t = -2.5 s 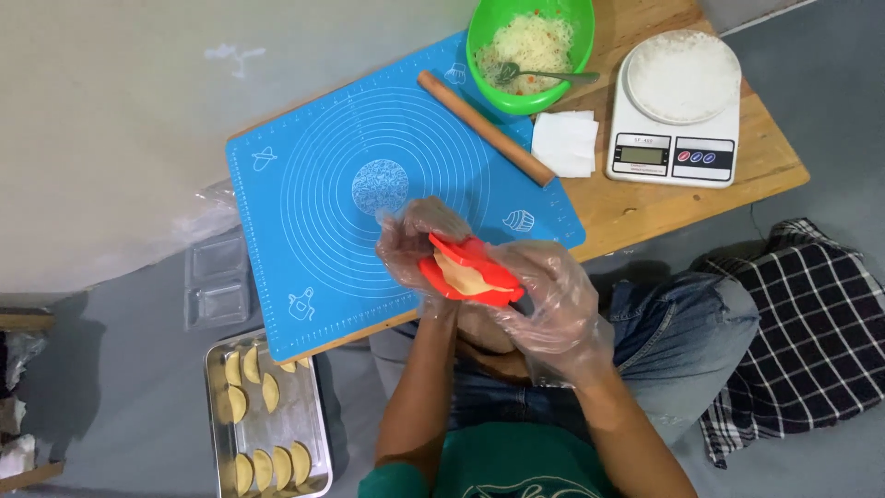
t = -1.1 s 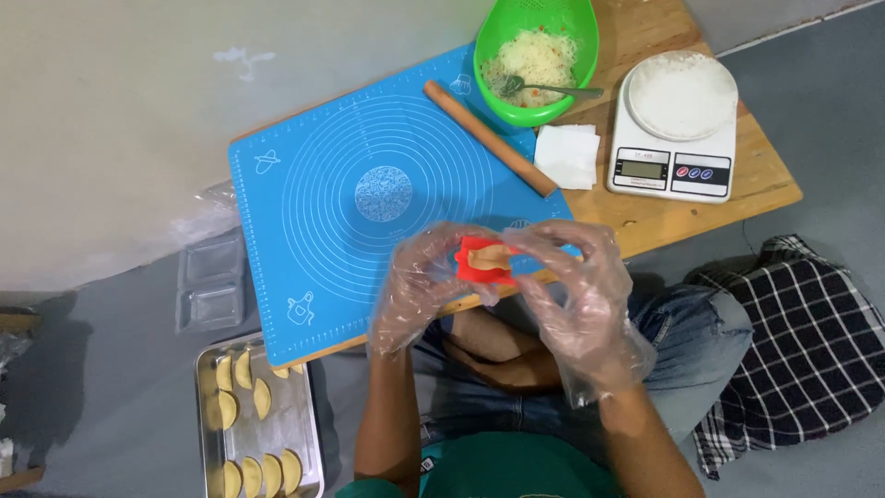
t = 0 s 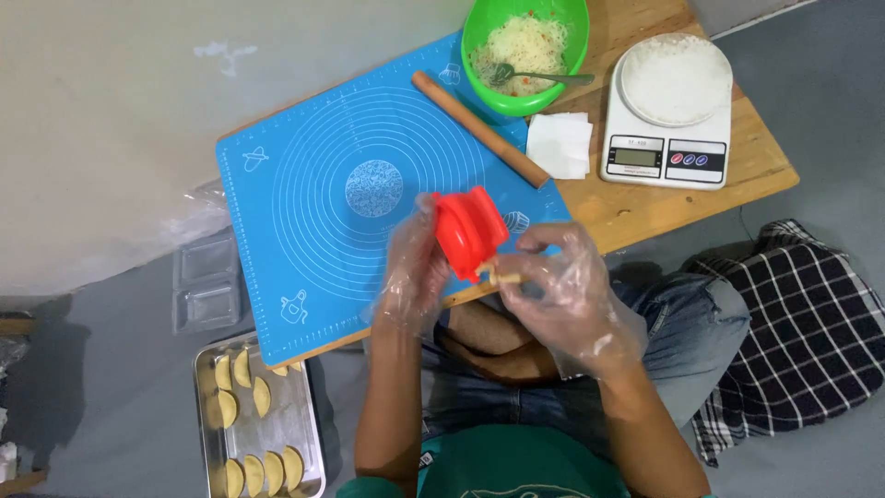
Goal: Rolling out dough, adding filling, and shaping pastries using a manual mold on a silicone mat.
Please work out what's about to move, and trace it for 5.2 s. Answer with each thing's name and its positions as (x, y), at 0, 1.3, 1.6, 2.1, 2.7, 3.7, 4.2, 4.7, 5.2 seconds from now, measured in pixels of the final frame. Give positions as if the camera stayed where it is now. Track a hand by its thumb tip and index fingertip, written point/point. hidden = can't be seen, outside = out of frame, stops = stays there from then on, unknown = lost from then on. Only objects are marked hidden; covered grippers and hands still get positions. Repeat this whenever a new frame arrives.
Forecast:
red dumpling mold: (467, 232) (481, 225) (474, 222) (426, 234) (387, 226) stops
thin dough trimming: (498, 273) (550, 258) (564, 248) (629, 266) (793, 339) (776, 372) (770, 384) hidden hidden
black checkered cloth: (791, 336) (791, 336) (791, 336) (791, 336) (791, 336) (788, 306) (815, 296) (765, 330) (749, 312)
left hand: (413, 199)/(456, 207) (457, 213)/(464, 197) (445, 206)/(465, 198) (440, 189)/(446, 198) (452, 199)/(444, 193) (782, 391)/(821, 371) (855, 373)/(866, 355) (709, 449)/(691, 443) (351, 193)/(333, 184)
right hand: (499, 269)/(498, 271) (528, 251)/(533, 251) (536, 241)/(539, 249) (612, 279)/(616, 258) (812, 330)/(802, 323) (845, 419)/(833, 412) (798, 399)/(783, 385) (780, 444)/(780, 437) (619, 274)/(627, 267)

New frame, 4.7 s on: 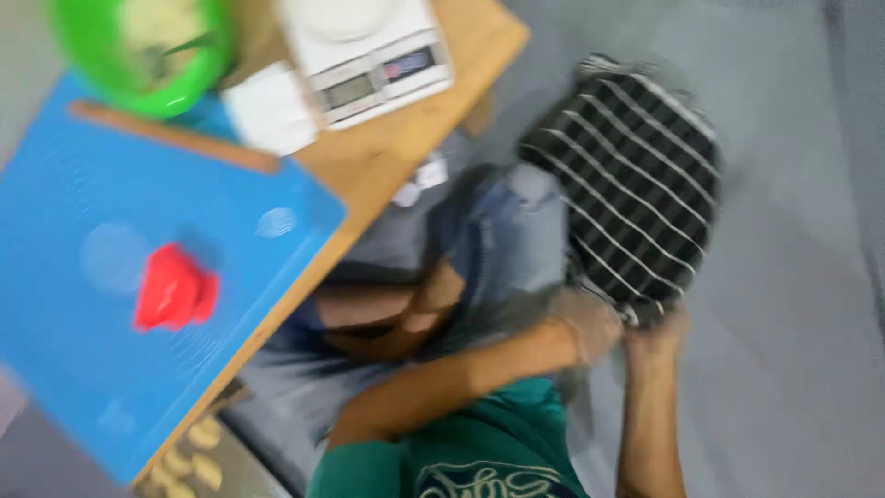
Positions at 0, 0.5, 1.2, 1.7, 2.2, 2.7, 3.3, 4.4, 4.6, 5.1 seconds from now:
red dumpling mold: (174, 289) (174, 289) (169, 291) (150, 286) (129, 280) (114, 305) (124, 294) (6, 352) (33, 355) (16, 384)
half-moon pastry: hidden hidden hidden hidden hidden hidden (60, 325) (62, 339) (39, 364) (50, 409)
black checkered cloth: (633, 187) (576, 201) stops
left hand: (609, 335)/(595, 334) outside outside outside outside/(16, 281) (7, 388)/(17, 345) outside/(22, 318) outside outside outside
right hand: (677, 291)/(677, 283) (392, 259)/(405, 242) outside outside (31, 232)/outside (82, 338)/(111, 299) (126, 312)/(136, 282) (60, 351)/(69, 311) (26, 375)/(19, 325) (28, 420)/(23, 368)

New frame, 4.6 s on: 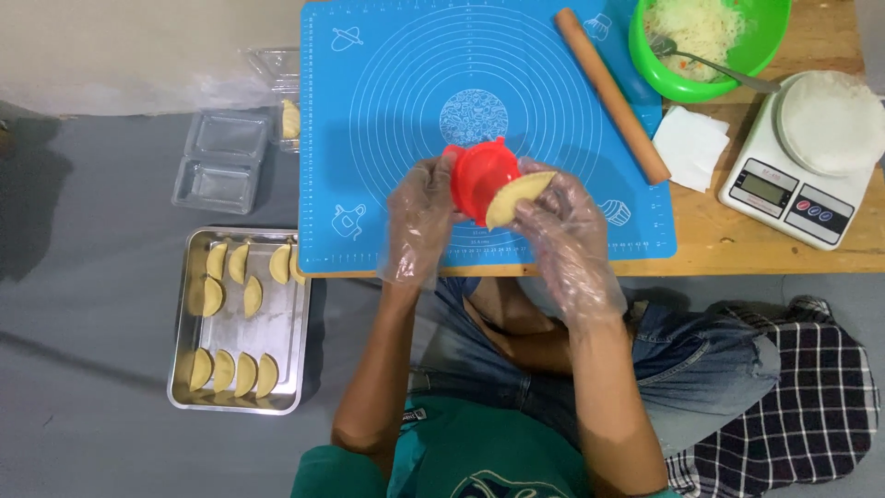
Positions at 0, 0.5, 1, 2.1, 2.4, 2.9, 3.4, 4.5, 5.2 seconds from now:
red dumpling mold: (484, 178) (444, 178) stops
half-moon pastry: (516, 198) (489, 231) (353, 258) (224, 249) (239, 235) (245, 231) (249, 233) (259, 251) (259, 251)
left hand: (449, 155)/(459, 160) (380, 168)/(379, 159) (354, 258)/(373, 246) (249, 241)/(241, 235) (252, 229)/(242, 223) (261, 227)/(250, 221) (257, 227)/(252, 222) (243, 237)/(248, 234) (161, 275)/(167, 280)
right hand: (515, 200)/(531, 165) (508, 232)/(490, 186) (378, 274)/(382, 222) (392, 317)/(391, 297) (400, 318)/(396, 294) (397, 314)/(392, 293) (398, 313)/(395, 295) (405, 321)/(400, 302) (500, 389)/(505, 365)

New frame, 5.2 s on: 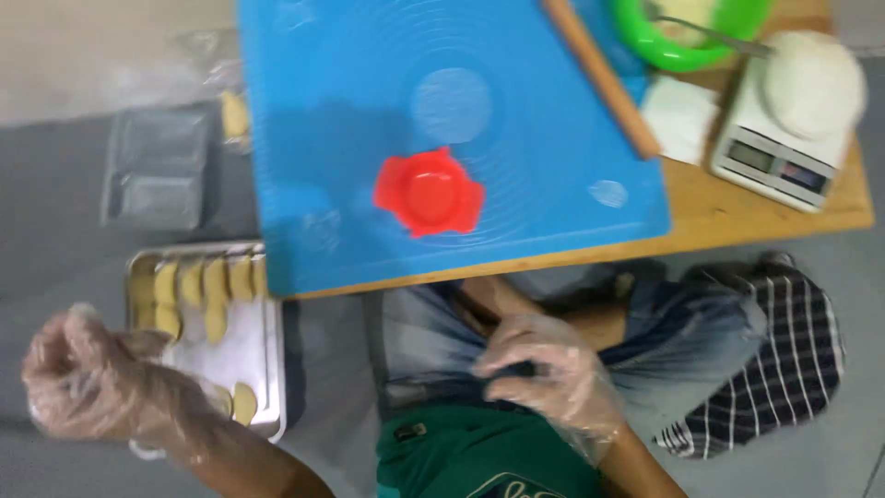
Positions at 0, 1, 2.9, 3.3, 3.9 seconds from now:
black checkered cloth: (774, 357) (787, 349) outside outside outside
large dough lump: hidden hidden (707, 330) (726, 323) (691, 342)
left hand: (73, 316)/(82, 321) (687, 383)/(731, 368) (741, 270)/(730, 275) (719, 334)/(720, 346) (702, 380)/(699, 371)
right hand: (486, 399)/(488, 373) (664, 420)/(700, 438) (697, 350)/(705, 347) (698, 360)/(682, 365) (699, 370)/(694, 386)

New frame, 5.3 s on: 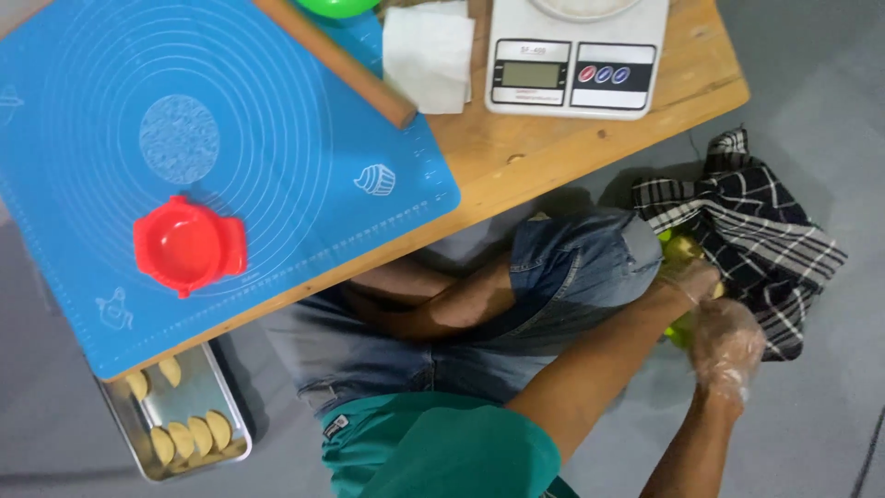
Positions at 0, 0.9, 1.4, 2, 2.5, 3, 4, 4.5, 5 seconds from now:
large dough lump: (686, 256) (703, 261) stops
walnut-sized dough piece: hidden (696, 165) hidden hidden (680, 20) outside outside stops
left hand: (704, 291)/(704, 285) (674, 338)/(681, 332) (386, 262)/(390, 254) (414, 263)/(387, 248) (409, 253)/(383, 236) (375, 255)/(354, 237) (358, 250)/(367, 234) (358, 247)/(383, 233) (414, 258)/(420, 242)
right hand: (703, 309)/(706, 312) (674, 198)/(737, 124) (570, 47)/(582, 53) (590, 57)/(595, 60) (600, 57)/outside outside outside (778, 197)/(803, 184) (718, 289)/(730, 301)

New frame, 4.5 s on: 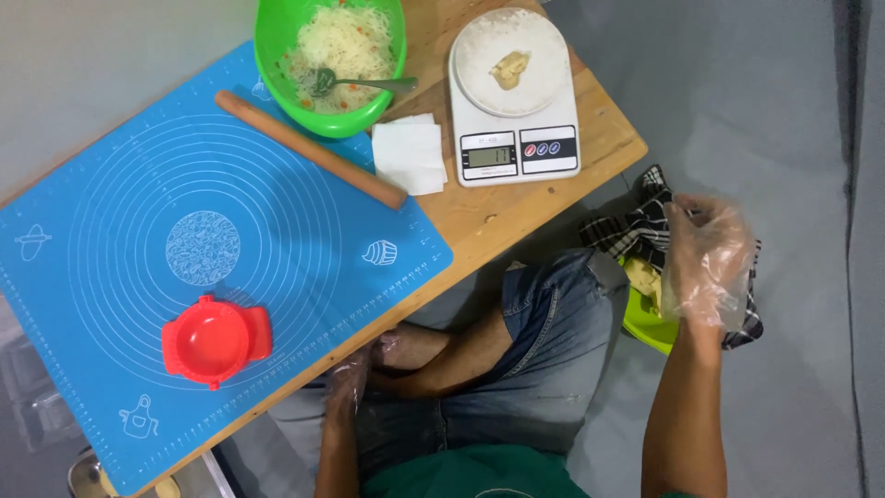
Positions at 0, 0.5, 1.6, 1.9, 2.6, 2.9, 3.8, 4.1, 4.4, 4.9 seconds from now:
large dough lump: (644, 281) (644, 281) (620, 293) (614, 285) (621, 288) (621, 288) (621, 288) hidden hidden hidden
small dough bit: hidden hidden hidden hidden (613, 183) (494, 108) (472, 98) stops
left hand: (347, 338)/(370, 318) (412, 330)/(411, 316) (643, 313)/(645, 315) (640, 303)/(641, 310) (662, 361)/(671, 355) (558, 401)/(574, 379) (434, 371)/(436, 347) stops
right hand: (674, 214)/(684, 204) (655, 298)/(667, 305) (648, 324)/(650, 329) (651, 329)/(655, 337) (610, 192)/(640, 182) (514, 106)/(512, 97) (492, 86)/(496, 71) (476, 94)/(485, 77) (499, 90)/(500, 68) (487, 97)/(494, 94)

